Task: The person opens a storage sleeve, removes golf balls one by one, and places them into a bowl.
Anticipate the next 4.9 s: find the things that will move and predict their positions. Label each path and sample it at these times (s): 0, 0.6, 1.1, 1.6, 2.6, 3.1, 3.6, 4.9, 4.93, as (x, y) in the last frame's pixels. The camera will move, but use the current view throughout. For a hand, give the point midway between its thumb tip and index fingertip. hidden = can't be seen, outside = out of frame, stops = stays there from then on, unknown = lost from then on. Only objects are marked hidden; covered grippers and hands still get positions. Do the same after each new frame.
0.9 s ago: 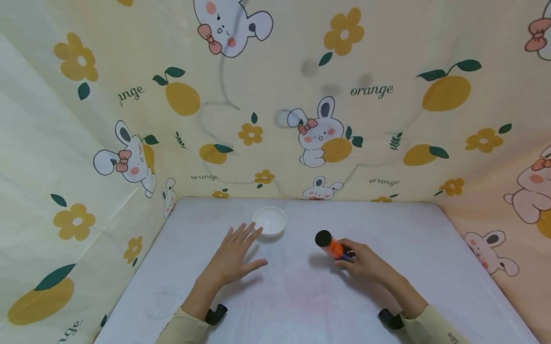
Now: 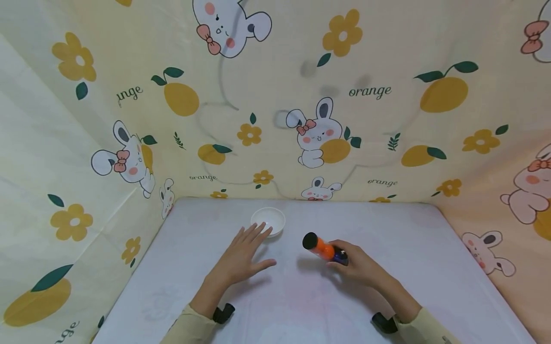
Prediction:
clear plastic storage sleeve: (328, 250) (324, 255) (319, 258) (316, 260) (313, 265) stops
black sleeve cap: (310, 241) (303, 247) (298, 253) (295, 255) (291, 261) (290, 264) (292, 257) stops
orange golf ball: (319, 246) (312, 251) (306, 254) (303, 257) (300, 262) stops
orange golf ball: (328, 251) (323, 255) (319, 258) (316, 260) (313, 265) stops
blue golf ball: (338, 256) (334, 259) (331, 261) (329, 263) (326, 267) stops
left hand: (279, 245) (287, 248) (294, 252) (298, 255) (297, 263) (297, 267) (298, 259) stops
right hand: (330, 256) (327, 259) (325, 262) (322, 263) (319, 268) stops

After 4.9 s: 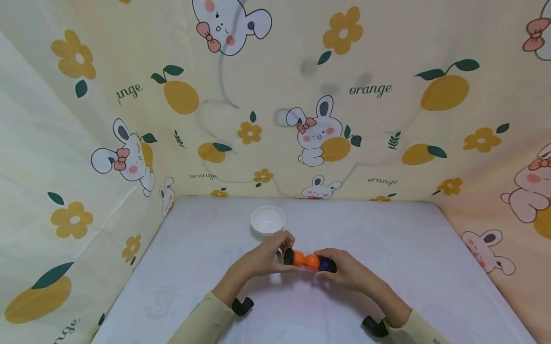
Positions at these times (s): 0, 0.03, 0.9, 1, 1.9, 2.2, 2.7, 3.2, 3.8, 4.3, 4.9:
black sleeve cap: (288, 257) (289, 257) (292, 254) (291, 254) (289, 252) (290, 251) (284, 251) (277, 254) (272, 258) (269, 262) (267, 264)
left hand: (299, 259) (299, 260) (299, 256) (299, 257) (298, 255) (298, 254) (291, 253) (283, 256) (279, 259) (277, 262) (274, 263)

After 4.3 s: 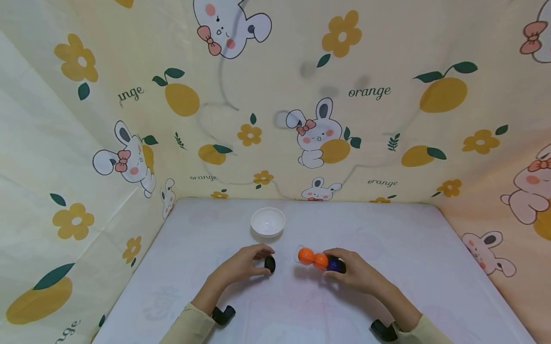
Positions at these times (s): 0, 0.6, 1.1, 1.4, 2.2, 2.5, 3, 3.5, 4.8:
left hand: (277, 263) (274, 265) (280, 258) (287, 252) (294, 254) stops

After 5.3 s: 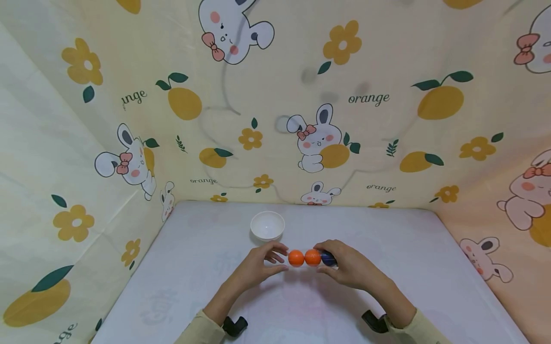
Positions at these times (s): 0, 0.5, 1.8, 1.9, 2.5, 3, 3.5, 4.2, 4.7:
orange golf ball: (296, 258) (297, 258) (289, 256) (289, 255) (285, 252) (271, 237) (266, 228) (270, 227) (270, 229)
left hand: (293, 258) (294, 259) (293, 257) (292, 257) (287, 254) (275, 239) (271, 230) (270, 229) (277, 238)

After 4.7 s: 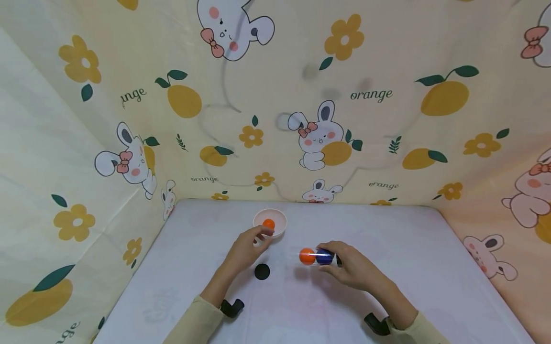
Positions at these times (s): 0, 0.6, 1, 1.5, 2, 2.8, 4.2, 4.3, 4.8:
orange golf ball: (307, 256) (307, 257) (306, 257) (306, 257) (306, 257) (300, 257) (290, 256) (289, 256) (285, 255)
blue golf ball: (324, 256) (324, 256) (323, 256) (323, 257) (323, 257) (318, 257) (306, 256) stops
left hand: (278, 237) (291, 255) (294, 262) (294, 261) (295, 259) (295, 258) (295, 256) (294, 256) (290, 254)

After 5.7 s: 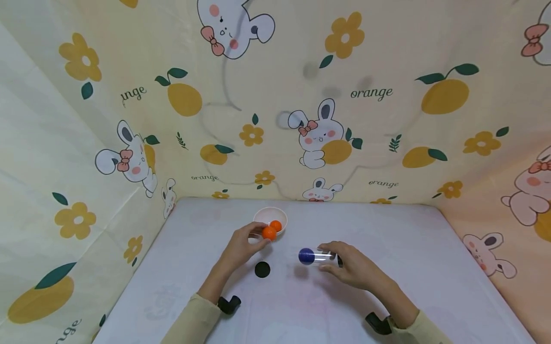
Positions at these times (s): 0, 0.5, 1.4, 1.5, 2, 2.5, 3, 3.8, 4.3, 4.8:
blue golf ball: (307, 256) (306, 256) (306, 255) (305, 256) (304, 254) (302, 255) (303, 255) (295, 255) (289, 255) (288, 255)
left hand: (274, 234) (272, 228) (276, 236) (278, 239) (289, 247) (295, 253) stops

